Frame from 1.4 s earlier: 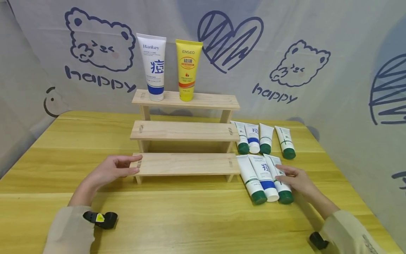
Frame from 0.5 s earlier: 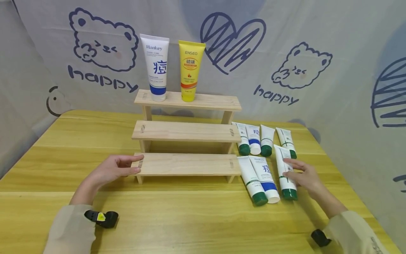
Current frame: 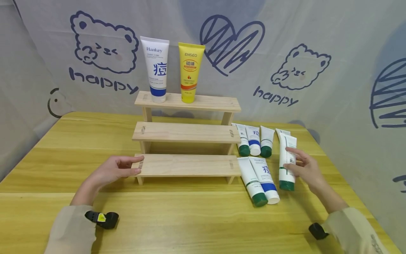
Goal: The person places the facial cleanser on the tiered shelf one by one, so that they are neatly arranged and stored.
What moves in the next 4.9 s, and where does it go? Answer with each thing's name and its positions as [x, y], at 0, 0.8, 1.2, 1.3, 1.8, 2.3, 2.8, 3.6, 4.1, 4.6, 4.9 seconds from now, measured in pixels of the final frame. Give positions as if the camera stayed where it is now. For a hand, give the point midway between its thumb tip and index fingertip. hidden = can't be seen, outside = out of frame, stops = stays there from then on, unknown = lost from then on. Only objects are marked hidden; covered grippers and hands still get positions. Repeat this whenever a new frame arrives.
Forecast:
white tube with green cap and green cross: [287, 162] [283, 143] [278, 135] [276, 133] [262, 124] [256, 108] [249, 95] [237, 77] [227, 71] [220, 72] [220, 72]
right hand: [279, 154] [274, 138] [272, 130] [271, 128] [260, 116] [254, 104] [247, 93] [234, 78] [221, 75] [215, 76] [214, 76]

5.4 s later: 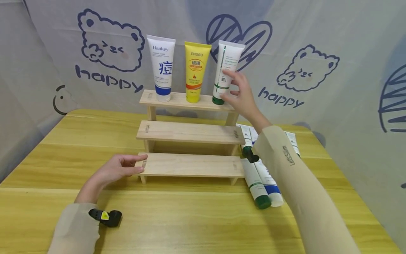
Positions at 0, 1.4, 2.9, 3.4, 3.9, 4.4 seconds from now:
right hand: [220, 85] [236, 105] [254, 139] [258, 151] [263, 162] [264, 169]

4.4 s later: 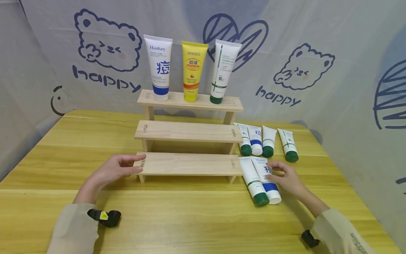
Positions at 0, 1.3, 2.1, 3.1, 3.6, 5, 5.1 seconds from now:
white and blue Hankey tube: [266, 180] [268, 178] [272, 171] [272, 155] [267, 147] [248, 136] [246, 134]
right hand: [262, 167] [261, 168] [266, 160] [266, 146] [263, 138] [248, 129] [247, 128]

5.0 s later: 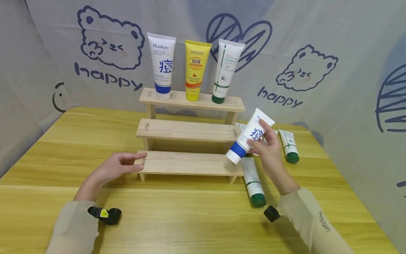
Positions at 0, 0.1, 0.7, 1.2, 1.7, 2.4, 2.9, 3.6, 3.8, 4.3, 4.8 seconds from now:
white and blue Hankey tube: [250, 136] [248, 134] [231, 125] [215, 118] [198, 109] [178, 98] [165, 102] [160, 101] stops
right hand: [250, 129] [248, 128] [232, 119] [217, 112] [200, 104] [176, 97] [164, 100] [161, 106] [164, 110] [177, 115] [190, 125]

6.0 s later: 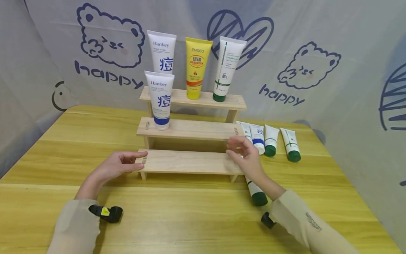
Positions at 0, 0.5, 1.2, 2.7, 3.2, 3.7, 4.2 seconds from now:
plain white tube with green cap: [254, 186] [254, 186] [254, 186] [254, 180] [256, 182] [260, 173] [263, 164]
right hand: [226, 145] [239, 153] [252, 164] [245, 170] [247, 171] [254, 164] [256, 156]

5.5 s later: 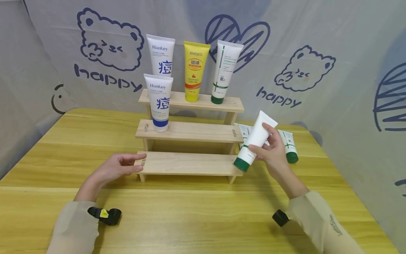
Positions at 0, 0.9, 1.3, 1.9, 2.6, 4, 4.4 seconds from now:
plain white tube with green cap: [255, 141] [237, 124] [228, 119] [220, 113] [208, 105] [190, 103] [190, 103]
right hand: [252, 134] [237, 121] [229, 116] [220, 111] [206, 105] [189, 109] [194, 113]

